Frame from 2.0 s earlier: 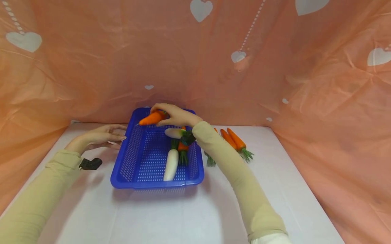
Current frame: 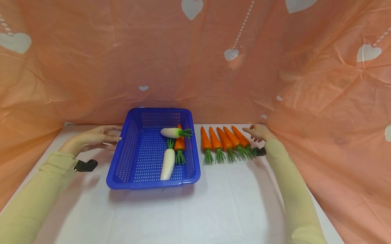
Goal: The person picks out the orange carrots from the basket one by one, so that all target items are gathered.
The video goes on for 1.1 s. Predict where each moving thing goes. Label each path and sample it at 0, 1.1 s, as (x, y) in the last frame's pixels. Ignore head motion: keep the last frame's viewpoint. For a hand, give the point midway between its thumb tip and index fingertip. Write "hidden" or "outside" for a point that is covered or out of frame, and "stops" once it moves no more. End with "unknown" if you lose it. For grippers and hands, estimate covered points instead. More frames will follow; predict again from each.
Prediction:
right hand: (243, 131) (169, 122)

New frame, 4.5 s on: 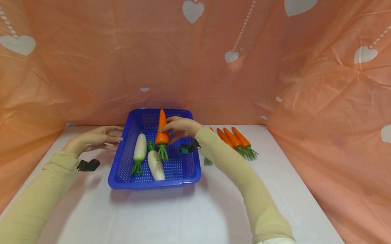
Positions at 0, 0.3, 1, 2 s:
orange toy carrot: (162, 134) (175, 123) (238, 118) (252, 140)
right hand: (158, 128) (171, 113) (235, 112) (248, 137)

